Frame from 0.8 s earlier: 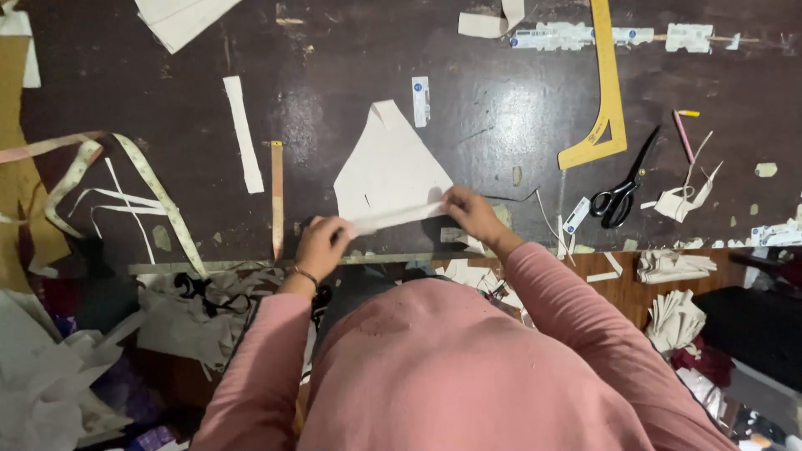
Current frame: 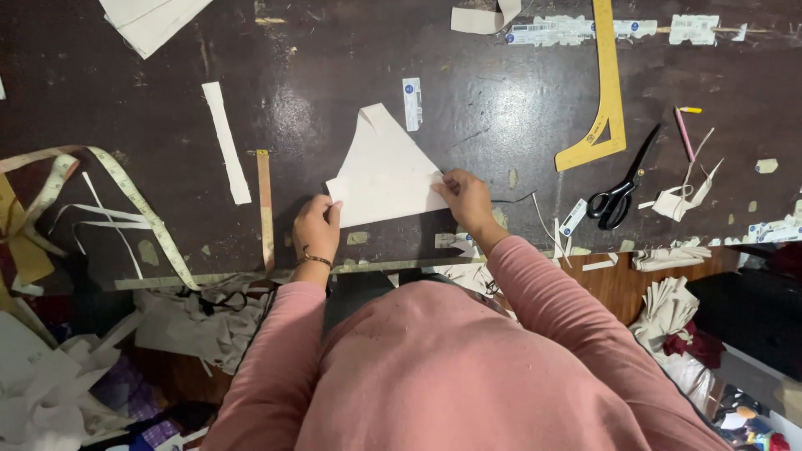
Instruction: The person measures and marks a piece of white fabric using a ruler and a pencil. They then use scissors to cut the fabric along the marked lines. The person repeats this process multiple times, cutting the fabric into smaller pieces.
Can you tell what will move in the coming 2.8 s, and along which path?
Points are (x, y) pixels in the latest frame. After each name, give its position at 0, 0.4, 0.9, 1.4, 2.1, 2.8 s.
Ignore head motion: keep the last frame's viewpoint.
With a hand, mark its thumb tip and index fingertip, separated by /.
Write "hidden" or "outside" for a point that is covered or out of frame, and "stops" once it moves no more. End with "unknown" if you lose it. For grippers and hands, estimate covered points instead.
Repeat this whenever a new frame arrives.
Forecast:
long tapered white fabric piece: (157, 20) (157, 20) (157, 20) outside outside (390, 254)
left hand: (340, 206)/(331, 208) (343, 209)/(330, 199) (300, 169)/(299, 167) (143, 30)/(149, 27) (164, 37)/(160, 31) (348, 278)/(351, 277)
right hand: (436, 188)/(443, 183) (433, 191)/(443, 178) (422, 217)/(421, 212) (418, 202)/(417, 196) (352, 172)/(355, 174) (418, 258)/(418, 243)

